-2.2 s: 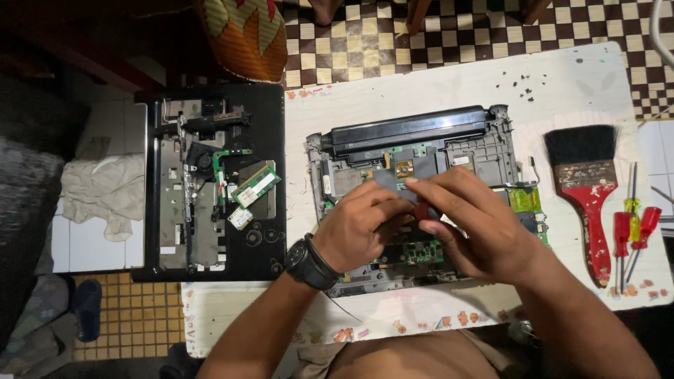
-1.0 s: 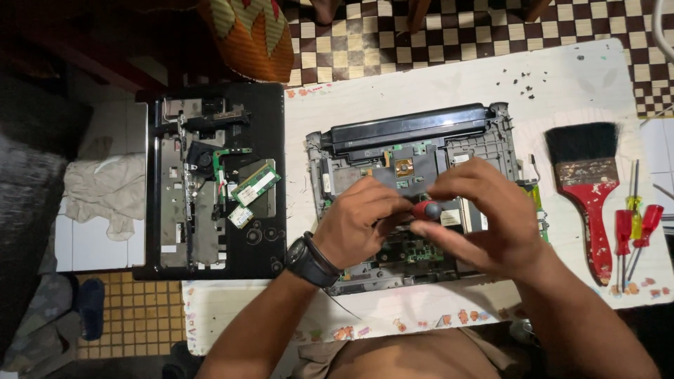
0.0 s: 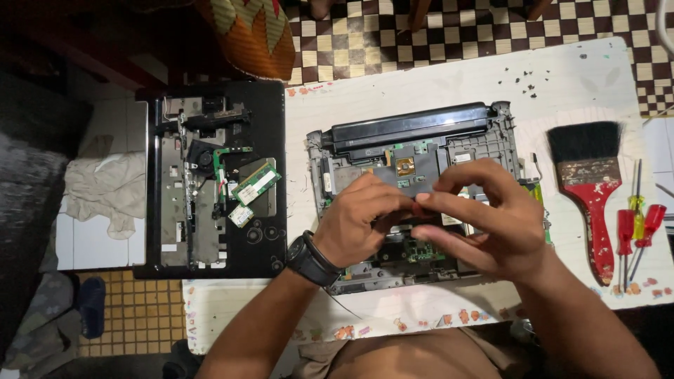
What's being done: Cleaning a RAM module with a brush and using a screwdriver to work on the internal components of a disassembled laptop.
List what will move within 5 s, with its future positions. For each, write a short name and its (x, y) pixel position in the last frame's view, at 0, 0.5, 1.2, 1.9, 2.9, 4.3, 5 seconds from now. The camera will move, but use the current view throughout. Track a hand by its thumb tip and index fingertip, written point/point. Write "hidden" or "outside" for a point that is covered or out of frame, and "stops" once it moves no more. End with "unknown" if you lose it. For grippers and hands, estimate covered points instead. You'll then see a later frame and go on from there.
red and black screwdriver: (419, 210) (424, 208) (422, 205) (425, 208) (433, 200) (643, 87) (649, 85)
left hand: (410, 216)/(417, 208) (412, 217)/(418, 201) (409, 213)/(414, 204) (414, 222)/(410, 204) (391, 206)/(414, 194) (431, 240)/(425, 209) (524, 99)/(519, 88)
right hand: (416, 231)/(425, 196) (419, 225)/(424, 190) (449, 212)/(425, 191) (423, 220)/(429, 181) (447, 210)/(444, 183) outside outside

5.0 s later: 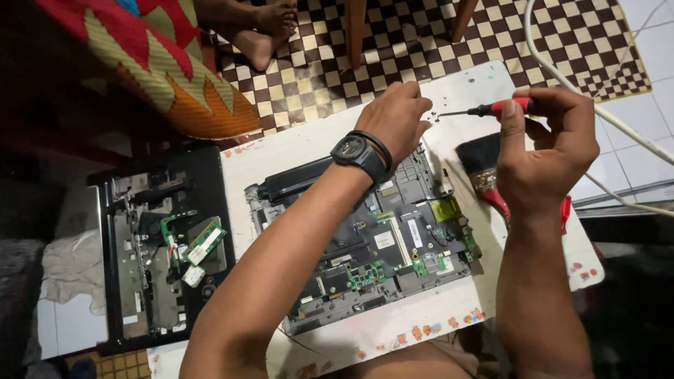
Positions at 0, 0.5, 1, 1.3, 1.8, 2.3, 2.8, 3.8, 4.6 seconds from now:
red and black screwdriver: (491, 109) (493, 108) (496, 108) (488, 112) (373, 207) (373, 206) (367, 207) (358, 223) (352, 224)
left hand: (429, 125)/(423, 116) (411, 111)/(405, 112) (392, 110)/(390, 115) (385, 110)/(384, 104) (336, 204)/(338, 198) (340, 229)/(344, 216) (340, 229)/(344, 216) (359, 227)/(368, 220) (359, 227)/(352, 228)
right hand: (511, 97)/(525, 95) (511, 98)/(528, 93) (513, 97)/(533, 94) (506, 98)/(522, 98) (372, 209)/(379, 191) (379, 207)/(381, 189) (373, 209)/(373, 193) (358, 228)/(349, 214) (347, 231)/(352, 199)

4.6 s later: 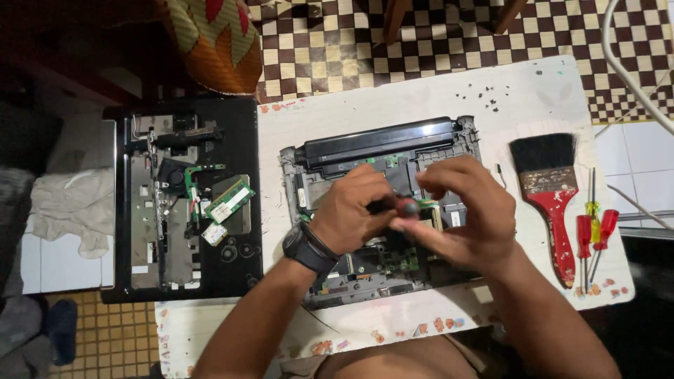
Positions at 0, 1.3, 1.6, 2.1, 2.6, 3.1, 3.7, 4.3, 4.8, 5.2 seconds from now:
red and black screwdriver: (403, 207) (427, 201) (431, 196) (456, 188) (447, 191) (447, 190) (449, 188) (452, 192) (431, 197) (431, 196)
left hand: (404, 211)/(394, 211) (413, 211)/(409, 206) (411, 211)/(413, 202) (391, 208)/(408, 196) (399, 214)/(397, 216) (398, 210)/(394, 203) (388, 221)/(398, 203) (397, 219)/(399, 202) (401, 214)/(410, 207) (402, 212)/(412, 208)
right hand: (403, 214)/(419, 180) (427, 210)/(420, 179) (421, 203)/(431, 170) (455, 182)/(480, 154) (441, 189)/(462, 161) (445, 186)/(464, 160) (446, 184)/(466, 157) (441, 191)/(463, 166) (424, 202)/(442, 171) (423, 201)/(442, 170)

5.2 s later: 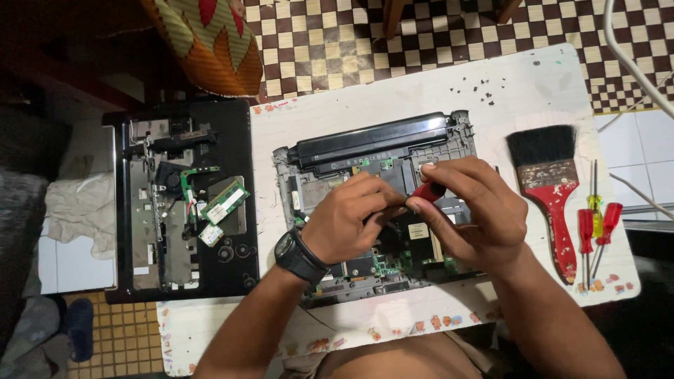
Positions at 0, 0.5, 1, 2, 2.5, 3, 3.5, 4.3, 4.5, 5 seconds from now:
red and black screwdriver: (421, 194) (415, 205) (412, 205) (551, 130) (601, 108) (613, 99) (622, 99) (605, 108) (573, 125) (482, 231)
left hand: (395, 210)/(405, 206) (400, 213)/(398, 210) (400, 214)/(399, 206) (384, 191)/(387, 177) (479, 141)/(479, 117) (511, 100)/(500, 102) (440, 88)/(447, 95) (418, 126)/(408, 111) (384, 164)/(372, 141) (376, 279)/(361, 219)
right hand: (412, 199)/(429, 168) (405, 217)/(417, 177) (431, 220)/(413, 184) (572, 128)/(603, 111) (631, 98)/(656, 96) (640, 88)/(673, 82) (651, 84)/outside (639, 90)/(671, 84) (603, 108)/(635, 99) (490, 228)/(510, 207)

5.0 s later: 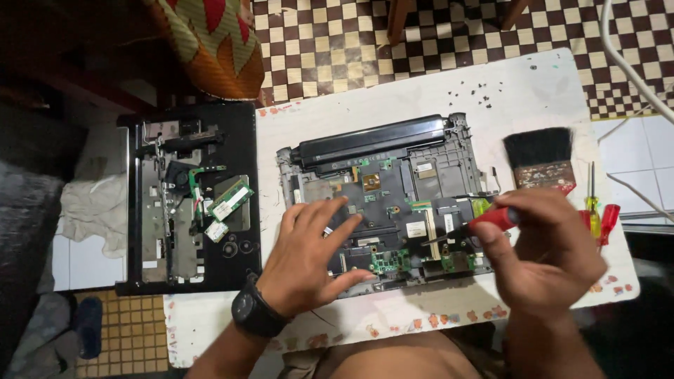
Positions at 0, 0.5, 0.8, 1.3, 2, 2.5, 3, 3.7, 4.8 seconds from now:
red and black screwdriver: (474, 227) (446, 227) (445, 228) (439, 237) (425, 247) (427, 249) (419, 250) (417, 248) (433, 246)
right hand: (482, 225)/(501, 205) (441, 229)/(457, 210) (442, 229)/(455, 210) (447, 246)/(449, 221) (411, 250)/(420, 228) (420, 254)/(421, 234) (420, 254)/(413, 232) (419, 249)/(414, 218) (436, 238)/(451, 226)

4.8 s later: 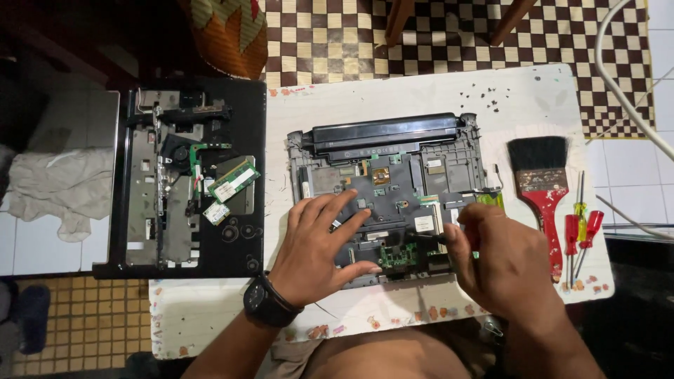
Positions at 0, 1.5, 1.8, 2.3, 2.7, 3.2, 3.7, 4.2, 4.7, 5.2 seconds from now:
right hand: (451, 230)/(465, 220) (447, 256)/(442, 205) (463, 248)/(451, 201) (467, 227)/(469, 211) (454, 254)/(449, 217) (467, 255)/(467, 228) (471, 248)/(475, 229) (471, 247)/(476, 228) (474, 245)/(479, 226) (475, 240)/(475, 219)

